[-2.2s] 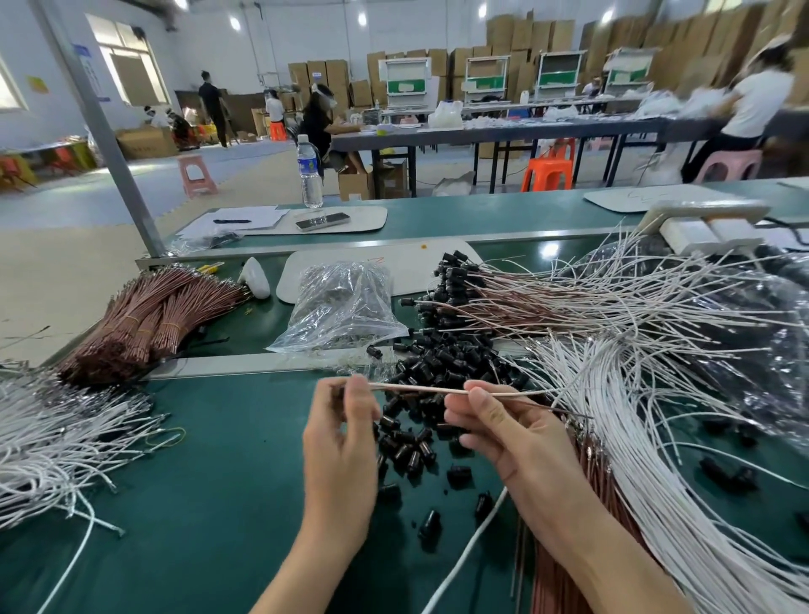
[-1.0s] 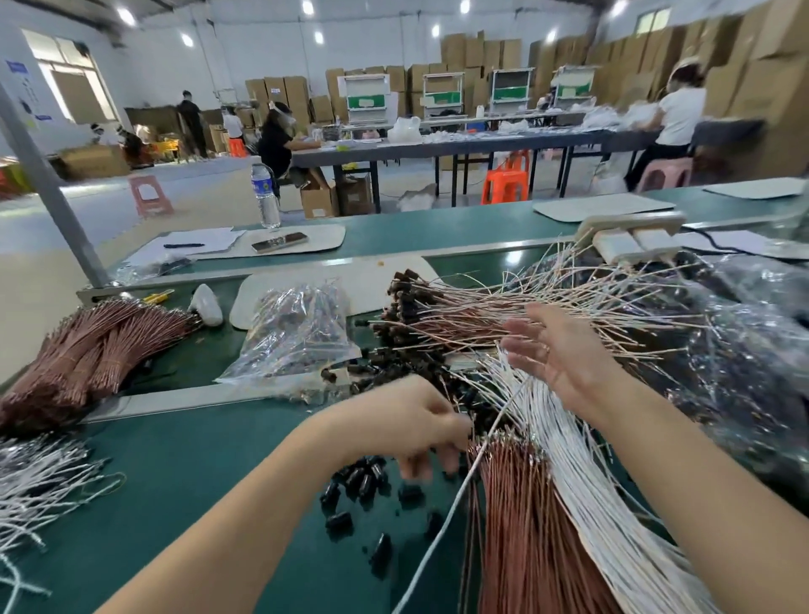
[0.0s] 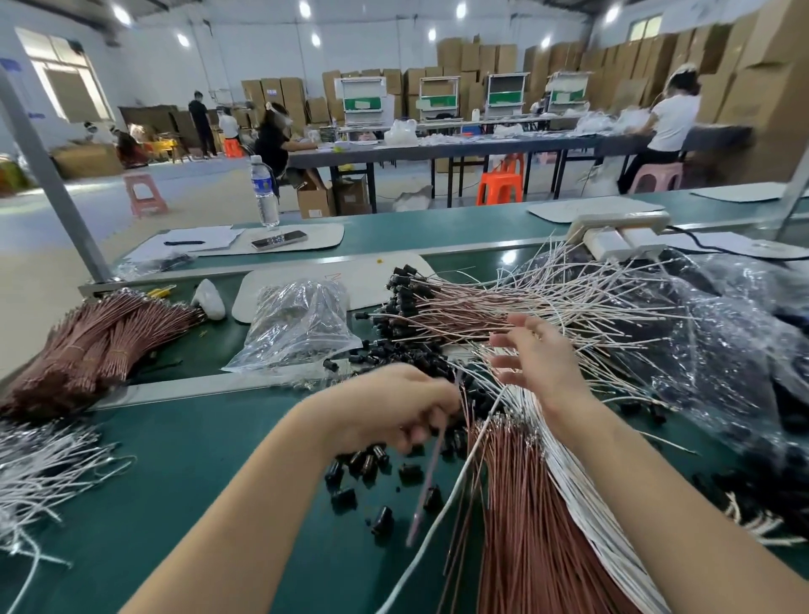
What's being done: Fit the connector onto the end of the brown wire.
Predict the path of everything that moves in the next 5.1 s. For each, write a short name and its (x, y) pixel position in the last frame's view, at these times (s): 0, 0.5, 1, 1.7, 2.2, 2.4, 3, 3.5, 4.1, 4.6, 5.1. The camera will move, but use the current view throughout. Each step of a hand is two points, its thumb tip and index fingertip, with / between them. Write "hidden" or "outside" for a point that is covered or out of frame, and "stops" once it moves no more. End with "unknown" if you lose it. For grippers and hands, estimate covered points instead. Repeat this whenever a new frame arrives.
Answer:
brown wire: (431, 468) (358, 391) (344, 387) (345, 387) (349, 387) (351, 392) (343, 388) (343, 389) (341, 389) (355, 390) (387, 389)
black connector: hidden (450, 400) (436, 388) (440, 398) (444, 391) (441, 389) (437, 395) (440, 395) (437, 393) (434, 397) (429, 389)
left hand: (457, 395)/(449, 417) (298, 383)/(310, 384) (291, 383)/(304, 383) (300, 383)/(315, 380) (308, 383)/(322, 382) (307, 383)/(321, 394) (300, 383)/(314, 384) (300, 383)/(312, 384) (300, 383)/(311, 383) (323, 385)/(332, 386) (346, 387)/(358, 387)
right hand: (513, 332)/(505, 317) (435, 394)/(437, 381) (429, 394)/(425, 377) (433, 404)/(427, 385) (438, 400)/(431, 381) (437, 400)/(429, 378) (434, 409)/(427, 387) (436, 406)/(428, 385) (434, 403)/(426, 379) (429, 408)/(424, 387) (432, 400)/(425, 371)

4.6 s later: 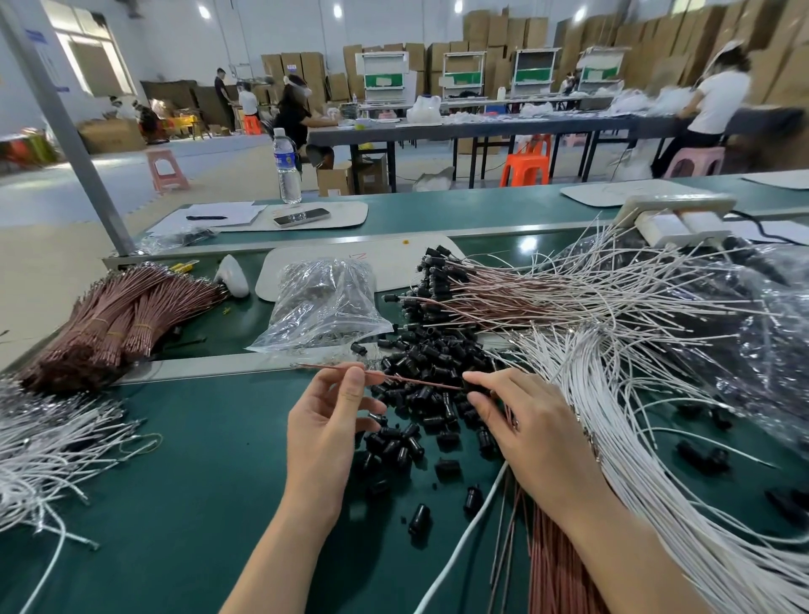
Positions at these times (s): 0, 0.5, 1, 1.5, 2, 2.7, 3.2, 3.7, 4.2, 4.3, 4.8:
brown wire: (392, 377) (430, 379) (530, 346) (611, 349) (613, 349) (547, 387) (543, 384) (553, 401) stops
black connector: (477, 389) (474, 381) (545, 344) (599, 337) (600, 337) (517, 363) (518, 370) (512, 380) hidden hidden hidden
white wire: hidden hidden hidden hidden (496, 314) (305, 408) (317, 418) (330, 415) stops
left hand: (359, 371)/(367, 372) (387, 375)/(400, 375) (453, 370)/(464, 373) (520, 363)/(537, 361) (449, 270)/(480, 266) (353, 399)/(355, 381) (395, 392)/(400, 389) (395, 402)/(411, 399) stops
right hand: (473, 401)/(465, 378) (478, 393)/(470, 361) (545, 357)/(547, 330) (600, 346)/(605, 326) (596, 345)/(602, 324) (513, 374)/(512, 347) (516, 386)/(512, 354) (516, 389)/(498, 370) (489, 396)/(482, 385) (487, 399)/(479, 389) (485, 405)/(484, 407)

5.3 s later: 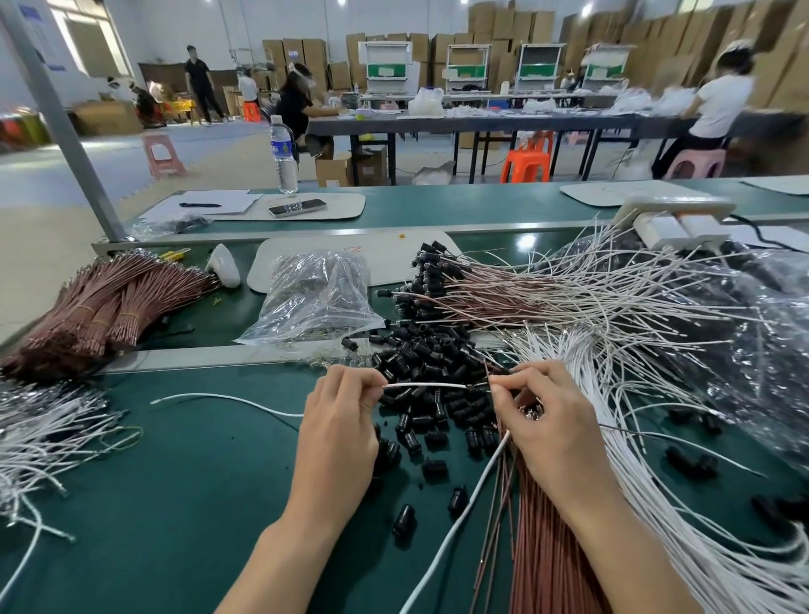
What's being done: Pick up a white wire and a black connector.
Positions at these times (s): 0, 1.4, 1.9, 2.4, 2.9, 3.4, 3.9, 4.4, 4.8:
brown wire: (546, 405) (542, 412) (540, 410) (539, 408) (517, 412) (515, 413) stops
black connector: hidden (483, 388) (483, 390) (486, 380) (469, 396) (468, 396) (466, 398) stops
white wire: (310, 414) (312, 424) (316, 430) (322, 436) (317, 446) stops
left hand: (367, 392)/(384, 387) (382, 396)/(392, 394) (385, 401)/(395, 403) (400, 403)/(407, 402) (421, 408)/(420, 407) stops
right hand: (493, 391)/(490, 391) (474, 407)/(478, 372) (476, 408)/(475, 383) (487, 395)/(479, 366) (461, 416)/(458, 389) (460, 417)/(454, 391) stops

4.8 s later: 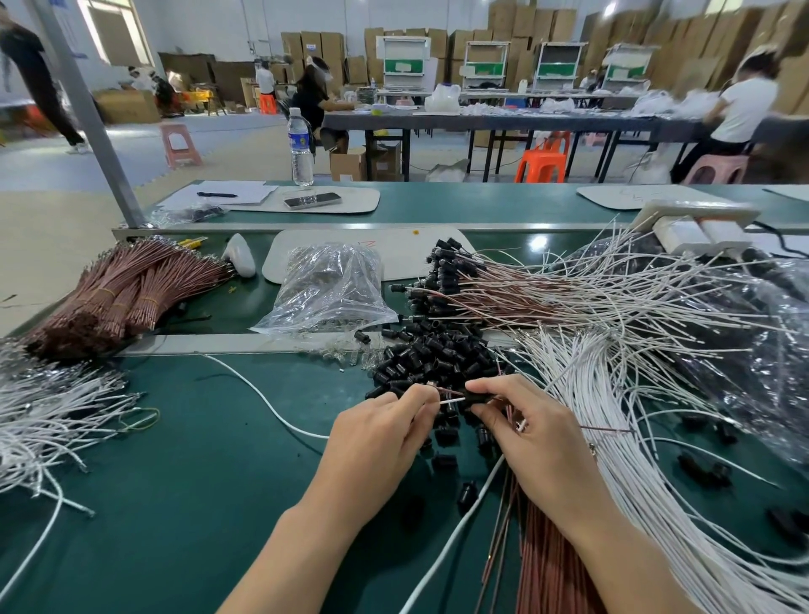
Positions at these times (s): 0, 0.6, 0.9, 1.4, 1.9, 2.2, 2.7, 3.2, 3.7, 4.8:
white wire: (331, 437) (331, 438) (330, 437) (332, 437) (324, 430) (327, 428) (333, 399) (319, 395) (312, 396) (316, 410)
left hand: (432, 403)/(433, 402) (436, 404)/(438, 402) (427, 400)/(428, 402) (433, 400)/(431, 403) (418, 394)/(420, 400) (418, 395)/(421, 399) (416, 400)/(422, 403) (414, 404)/(417, 406) (410, 394)/(406, 395) (424, 403)/(421, 401)
right hand: (475, 413)/(462, 386) (474, 416)/(461, 389) (486, 399)/(465, 378) (473, 405)/(464, 395) (469, 417)/(452, 413) (465, 420)/(457, 410) (464, 423)/(465, 423) (468, 422)/(468, 422) (474, 411)/(471, 407) (469, 418)/(475, 393)

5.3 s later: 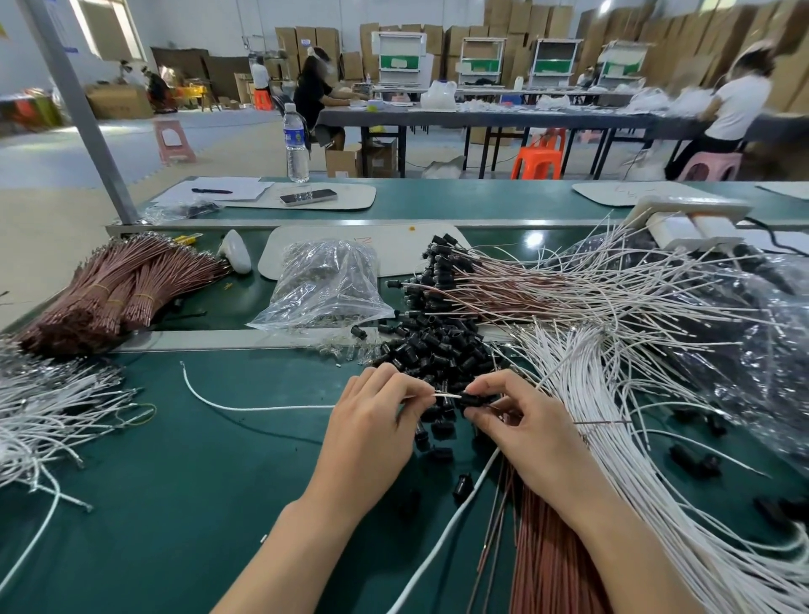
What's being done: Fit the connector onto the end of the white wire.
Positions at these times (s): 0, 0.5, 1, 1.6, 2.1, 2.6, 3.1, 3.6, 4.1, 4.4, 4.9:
brown wire: (525, 414) (525, 415) (524, 415) (517, 417) (513, 413) (506, 409) (480, 385) (435, 353) (434, 348) (464, 335) (522, 372)
black connector: (477, 400) (475, 400) (471, 404) (461, 409) (454, 401) (445, 395) (423, 377) (362, 350) (347, 345) (383, 343) (462, 378)
white wire: (316, 406) (314, 410) (327, 407) (323, 414) (319, 407) (317, 411) (342, 401) (436, 342) (485, 353) (502, 347) (534, 376)
left hand: (425, 398)/(423, 395) (419, 397)/(423, 396) (427, 402)/(429, 403) (447, 418)/(449, 396) (447, 409)/(443, 389) (435, 397)/(432, 384) (416, 382)/(414, 369) (355, 358)/(354, 347) (339, 351)/(343, 344) (376, 350)/(383, 344) (437, 384)/(439, 356)
right hand: (464, 415)/(466, 391) (464, 411)/(463, 389) (461, 418)/(457, 392) (459, 419)/(461, 389) (464, 410)/(465, 407) (467, 403)/(465, 402) (503, 379)/(496, 369) (614, 345)/(609, 338) (659, 349)/(704, 342) (524, 359)/(520, 345) (473, 375)/(459, 362)

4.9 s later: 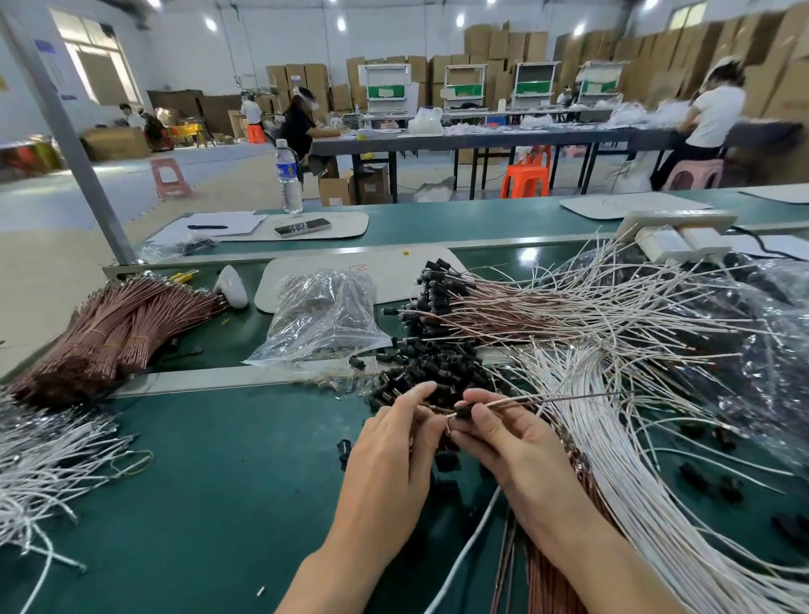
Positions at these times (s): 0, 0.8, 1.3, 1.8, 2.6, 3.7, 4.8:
brown wire: (525, 401) (525, 406) (536, 409) (528, 398) (526, 398) (531, 412) (551, 418)
black connector: (464, 410) (475, 410) (476, 410) (477, 412) (476, 415) (477, 417) (498, 413)
left hand: (439, 418)/(439, 389) (428, 415)/(437, 413) (432, 427)/(447, 416) (446, 425)/(451, 430) (443, 432)/(444, 438) (439, 428)/(439, 442) (369, 380)/(367, 373)
right hand: (475, 406)/(460, 393) (480, 414)/(468, 395) (487, 411)/(471, 396) (461, 419)/(460, 394) (453, 425)/(459, 400) (450, 426)/(441, 408) (469, 415)/(453, 411)

